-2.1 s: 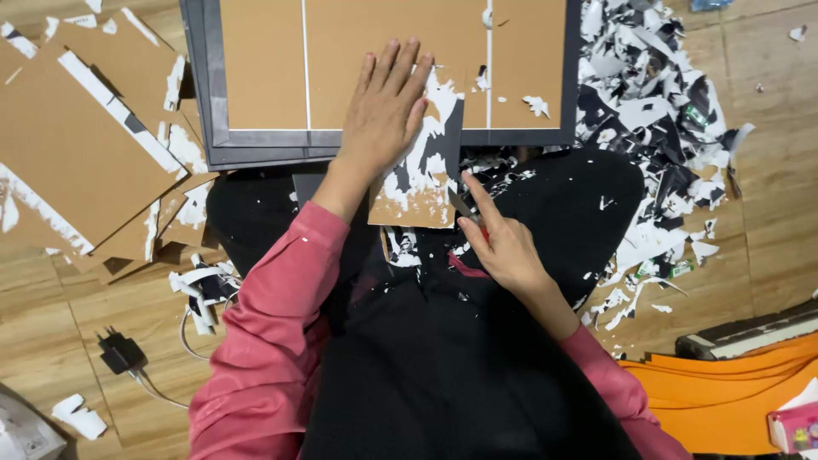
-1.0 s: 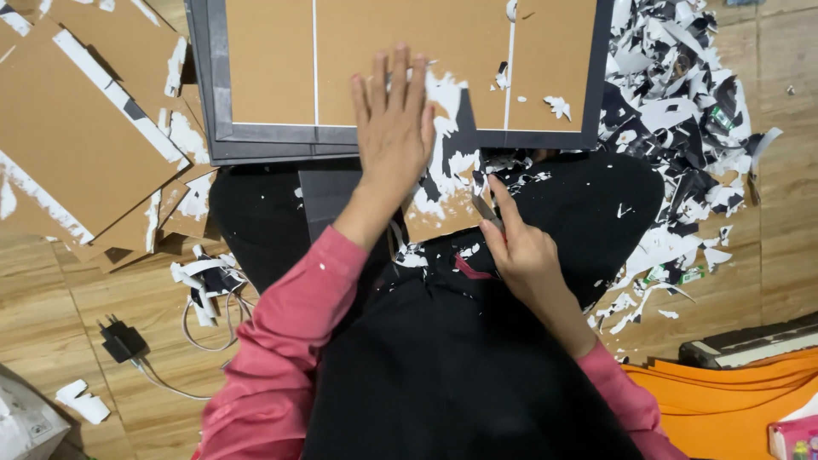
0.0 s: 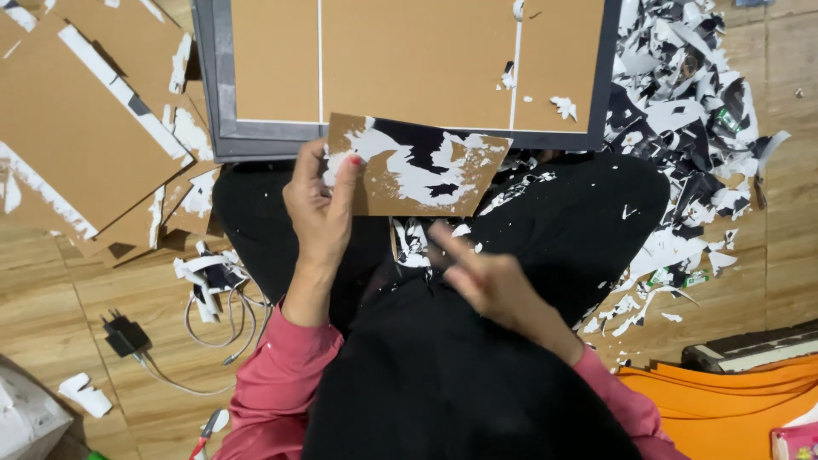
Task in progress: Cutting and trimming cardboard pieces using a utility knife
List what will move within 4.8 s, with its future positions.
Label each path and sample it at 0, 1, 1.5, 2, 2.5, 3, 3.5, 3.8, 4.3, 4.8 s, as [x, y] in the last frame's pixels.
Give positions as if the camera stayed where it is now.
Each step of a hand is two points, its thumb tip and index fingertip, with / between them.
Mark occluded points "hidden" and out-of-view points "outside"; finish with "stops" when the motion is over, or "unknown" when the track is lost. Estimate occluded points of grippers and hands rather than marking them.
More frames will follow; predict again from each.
small cardboard piece with torn black and white paper: [413, 167] [443, 221] [434, 226] [437, 225] [430, 217] [422, 206] [420, 234] [417, 239] [425, 249] [410, 251]
red utility knife: [456, 266] [517, 205] [518, 242] [541, 239] [565, 236] [590, 233] [544, 239] [508, 251] [515, 253] [486, 273]
left hand: [358, 158]/[347, 151] [402, 215]/[395, 202] [385, 214]/[378, 201] [382, 217]/[373, 203] [378, 218]/[370, 209] [363, 208]/[352, 198] [377, 197]/[374, 178] [391, 197]/[391, 182] [397, 196]/[400, 180] [373, 191]/[378, 179]
right hand: [447, 275]/[433, 227] [511, 194]/[505, 149] [487, 234]/[474, 191] [553, 202]/[550, 158] [486, 214]/[474, 172] [617, 167]/[630, 125] [500, 240]/[505, 199] [483, 242]/[488, 241] [482, 255]/[483, 260] [459, 253]/[455, 260]

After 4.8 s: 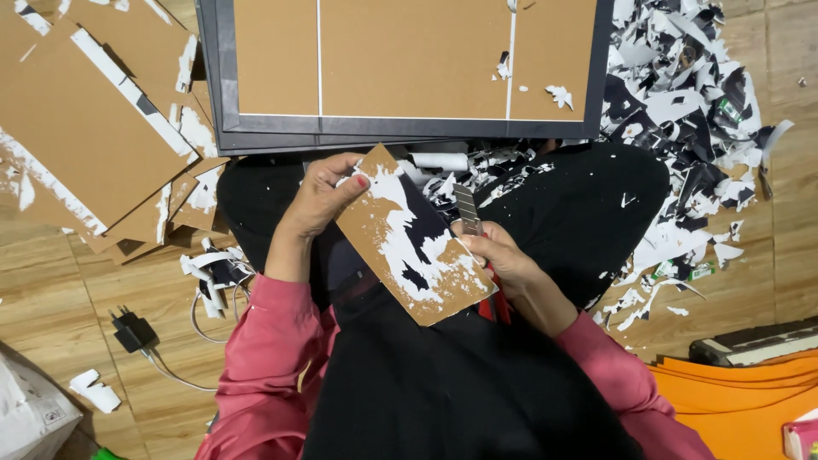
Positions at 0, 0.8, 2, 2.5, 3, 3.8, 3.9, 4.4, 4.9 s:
small cardboard piece with torn black and white paper: [409, 238] [413, 222] [394, 80] [422, 122] [421, 121] [433, 102] [423, 112] [414, 122] [412, 122]
red utility knife: [484, 259] [512, 244] [555, 222] [519, 194] [472, 230] [508, 204] [519, 193] [504, 191] [494, 191]
left hand: [372, 177]/[377, 166] [385, 158]/[386, 143] [409, 155]/[410, 152] [433, 171]/[425, 112] [442, 105]/[436, 47] [434, 115]/[402, 56] [447, 119]/[432, 56] [457, 115]/[447, 55] [452, 112]/[435, 59]
right hand: [458, 240]/[453, 248] [484, 235]/[470, 240] [573, 177]/[549, 167] [514, 192]/[519, 150] [464, 231]/[461, 187] [485, 172]/[495, 183] [488, 169]/[503, 176] [499, 190]/[501, 147] [490, 191]/[490, 153]

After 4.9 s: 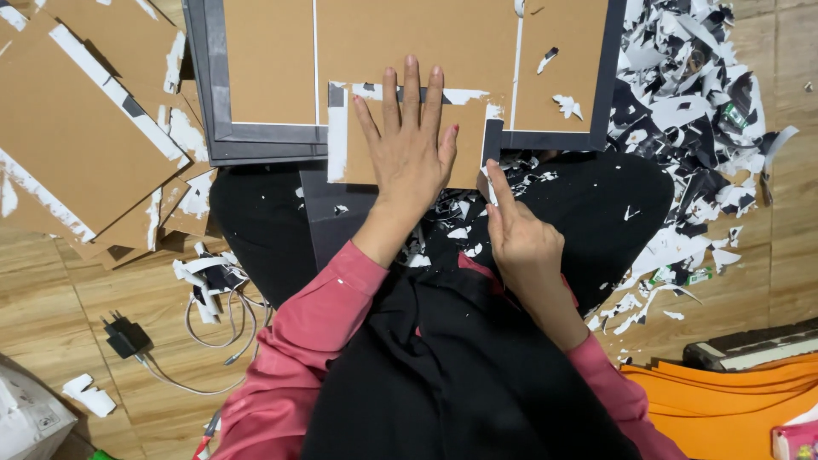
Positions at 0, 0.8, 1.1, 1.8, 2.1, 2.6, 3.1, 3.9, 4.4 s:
red utility knife: [497, 207] [497, 205] [494, 202] [494, 200] [495, 198] [597, 160] [505, 214] [504, 212] [517, 210]
left hand: [455, 124]/[438, 69] [454, 120]/[433, 68] [454, 119]/[432, 66] [453, 120]/[432, 67] [456, 121]/[431, 67] [469, 126]/[442, 66] [471, 137]/[458, 79] [470, 137]/[457, 78] [476, 137]/[464, 78]
right hand: [492, 207]/[494, 168] [493, 204]/[493, 164] [494, 204]/[488, 165] [492, 201]/[489, 160] [496, 196]/[488, 162] [598, 163]/[606, 125] [499, 213]/[504, 170] [496, 209]/[499, 167] [506, 201]/[502, 158]

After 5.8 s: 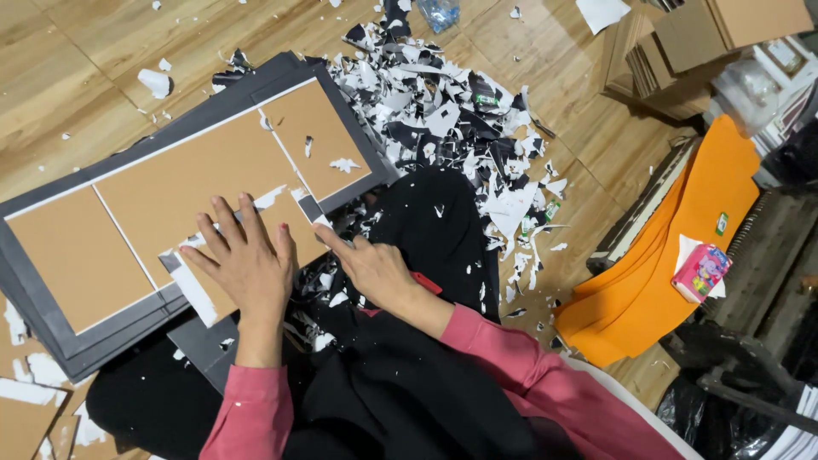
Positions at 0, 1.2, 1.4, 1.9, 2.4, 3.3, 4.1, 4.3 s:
small cardboard piece with torn black and white paper: [247, 250] [221, 274] [226, 281] [231, 282] [192, 250] [207, 227] [211, 239] [210, 238]
red utility knife: [364, 258] [319, 263] [317, 264] [318, 269] [306, 288] [306, 258] [307, 274] [305, 273]
left hand: [284, 227]/[243, 195] [262, 285]/[263, 267] [270, 293]/[310, 301] [193, 320]/[162, 325] [111, 237]/[87, 207] [244, 214]/[209, 180] [234, 229]/[210, 192] [229, 219]/[204, 183]
right hand: [340, 254]/[315, 226] [321, 276]/[308, 239] [318, 275]/[303, 237] [318, 277]/[312, 240] [315, 299]/[293, 271] [302, 260]/[282, 227] [306, 277]/[284, 248] [303, 275]/[280, 248]

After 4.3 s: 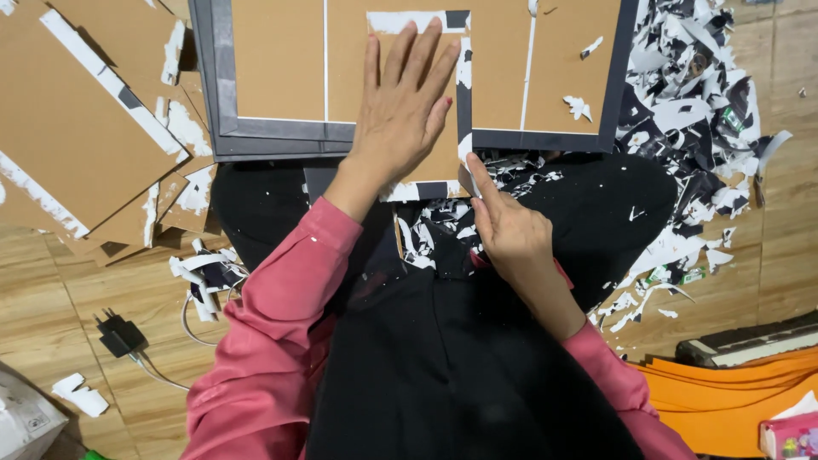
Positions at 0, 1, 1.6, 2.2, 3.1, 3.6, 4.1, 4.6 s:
right hand: [477, 201]/[473, 160] [484, 213]/[478, 176] [484, 217]/[477, 174] [483, 210]/[475, 173] [482, 214]/[474, 171] [479, 211]/[475, 172] [479, 209]/[475, 171] [478, 201]/[477, 171]

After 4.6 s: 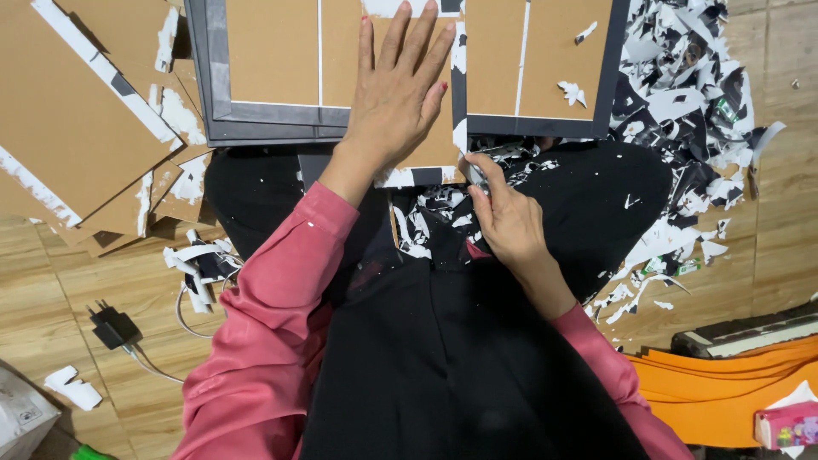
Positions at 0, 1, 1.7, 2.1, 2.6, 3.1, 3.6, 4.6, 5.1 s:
small cardboard piece with torn black and white paper: [414, 89] [415, 90] [413, 90] [414, 91] [414, 91] [414, 91] [414, 91] [428, 151] [426, 148]
red utility knife: [483, 188] [482, 190] [482, 190] [486, 184] [486, 197] [509, 177] [494, 190] [520, 195] [499, 137]
left hand: [444, 82]/[454, 25] [444, 83]/[453, 25] [445, 81]/[453, 23] [445, 83]/[453, 24] [444, 82]/[454, 25] [445, 82]/[453, 24] [444, 81]/[453, 25] [454, 150]/[455, 88] [404, 187]/[379, 158]
right hand: [475, 187]/[473, 157] [473, 190]/[471, 160] [472, 191]/[472, 158] [476, 185]/[472, 158] [481, 200]/[471, 155] [505, 178]/[495, 142] [480, 187]/[470, 153] [520, 204]/[513, 161] [492, 134]/[480, 86]

